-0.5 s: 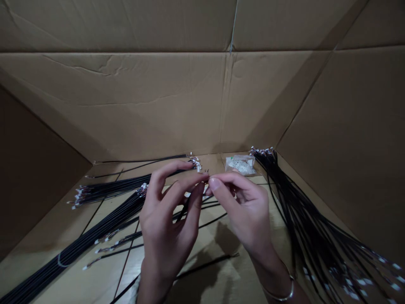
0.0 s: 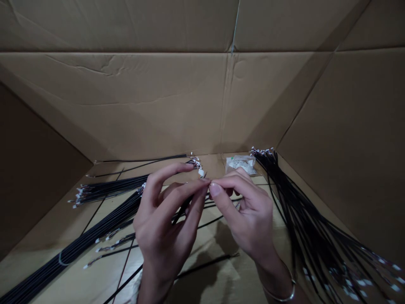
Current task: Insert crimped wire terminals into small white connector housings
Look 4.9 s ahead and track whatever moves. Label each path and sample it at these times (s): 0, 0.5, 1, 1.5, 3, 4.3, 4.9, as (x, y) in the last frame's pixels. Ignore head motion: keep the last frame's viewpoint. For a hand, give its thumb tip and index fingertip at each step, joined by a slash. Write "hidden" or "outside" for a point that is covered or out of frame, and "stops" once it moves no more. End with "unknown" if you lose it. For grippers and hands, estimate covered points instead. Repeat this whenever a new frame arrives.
black cable with crimped colored wires: (135, 274) (123, 284) (139, 267) (138, 271) (136, 250) (133, 251) (137, 247)
small white connector housing: (202, 173) (180, 179) hidden hidden (217, 197) stops
left hand: (195, 186)/(207, 183) (190, 190)/(199, 190) (215, 200)/(224, 202) (218, 201)/(226, 204) (205, 199)/(208, 205) (204, 199)/(209, 203) (205, 195)/(211, 198)
right hand: (210, 184)/(207, 196) (208, 183)/(206, 194) (215, 180)/(232, 201) (218, 184)/(228, 196) (215, 191)/(223, 209) (215, 188)/(223, 208) (218, 187)/(227, 212)

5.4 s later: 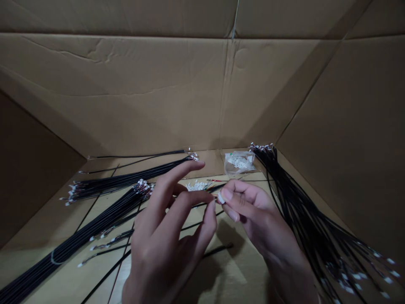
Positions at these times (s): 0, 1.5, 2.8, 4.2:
black cable with crimped colored wires: (125, 256) (129, 251) (127, 266) (129, 290)
left hand: (203, 197)/(211, 203) (204, 195)/(215, 200) (220, 208)/(221, 206) (197, 201)/(222, 196)
right hand: (217, 186)/(228, 209) (217, 188)/(226, 210) (229, 199)/(226, 209) (221, 201)/(220, 203)

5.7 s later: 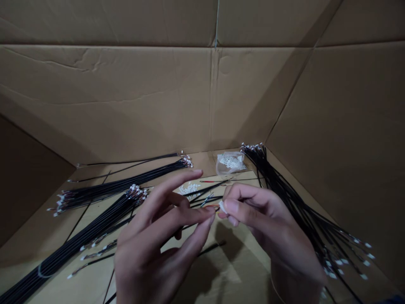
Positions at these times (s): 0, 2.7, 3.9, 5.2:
black cable with crimped colored wires: (111, 298) (178, 227) (165, 237) (198, 205)
small white connector housing: (223, 206) (217, 202) (212, 219) (214, 225)
left hand: (199, 210)/(211, 222) (194, 224)/(208, 216) (183, 210)/(203, 218) (186, 204)/(200, 221)
right hand: (218, 201)/(232, 229) (214, 193)/(229, 225) (217, 220)/(209, 235) (201, 197)/(202, 204)

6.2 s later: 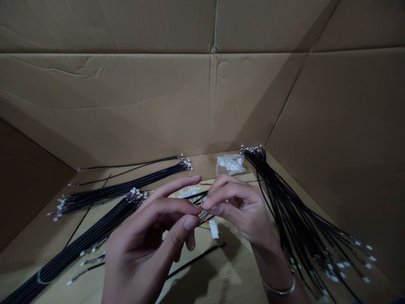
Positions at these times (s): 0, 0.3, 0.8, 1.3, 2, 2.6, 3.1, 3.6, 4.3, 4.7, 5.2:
black cable with crimped colored wires: (199, 215) (199, 211) (197, 210) (199, 210) (169, 229) (170, 224) (173, 225) (172, 223) (113, 283) (113, 285) (130, 269)
left hand: (194, 208)/(198, 220) (194, 205)/(195, 219) (196, 205)/(195, 208) (201, 200)/(204, 213) (198, 201)/(202, 215) (196, 196)/(202, 207) (198, 196)/(205, 205) (200, 194)/(202, 203) (201, 194)/(200, 207) (202, 191)/(199, 210) (199, 187)/(198, 194)
right hand: (199, 208)/(199, 214) (199, 203)/(205, 204) (204, 212)/(206, 219) (207, 205)/(206, 217) (208, 200)/(209, 216) (205, 196)/(203, 202) (206, 195)/(203, 199) (203, 198)/(204, 207) (199, 199)/(198, 204) (201, 198)/(200, 205) (204, 193)/(202, 201)

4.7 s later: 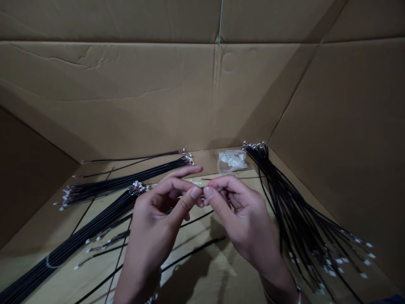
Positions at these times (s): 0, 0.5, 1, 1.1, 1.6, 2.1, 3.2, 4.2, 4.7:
black cable with crimped colored wires: (118, 269) (134, 256) (134, 262) (133, 264) (129, 258) (130, 247) (120, 238) (119, 237) (114, 241)
small white connector housing: hidden hidden (217, 196) (222, 198) (223, 205) (224, 197) (212, 201) (210, 203) (209, 202)
left hand: (204, 184)/(201, 203) (201, 180)/(200, 187) (199, 177)/(200, 185) (202, 179)/(203, 190) (205, 188)/(208, 201) (203, 190)/(211, 201) (192, 199)/(200, 216) (192, 198)/(198, 216) (186, 199)/(195, 216)
right hand: (204, 191)/(203, 198) (206, 186)/(204, 194) (203, 184)/(209, 193) (205, 187)/(212, 192) (203, 191)/(203, 190) (218, 196)/(222, 210) (210, 194)/(215, 206) (208, 197)/(212, 208) (207, 196)/(211, 210)

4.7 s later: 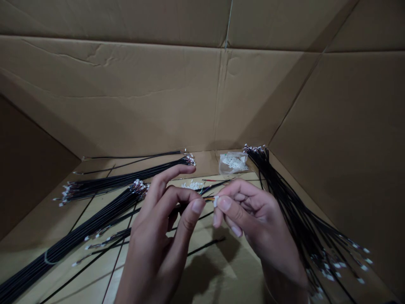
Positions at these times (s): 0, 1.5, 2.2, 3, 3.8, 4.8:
black cable with crimped colored wires: (125, 236) (117, 267) (120, 268) (113, 283) (136, 267) (127, 264)
small white connector housing: (216, 201) (208, 214) (210, 198) (212, 196) (231, 205) (228, 211)
left hand: (193, 197)/(201, 214) (200, 200)/(206, 213) (201, 190)/(197, 191) (197, 200)/(208, 211) (214, 213)/(223, 223) (207, 212)/(215, 222)
right hand: (214, 196)/(217, 209) (224, 207)/(224, 205) (217, 198)/(212, 207) (213, 197)/(218, 205) (228, 203)/(231, 217) (220, 212)/(232, 221)

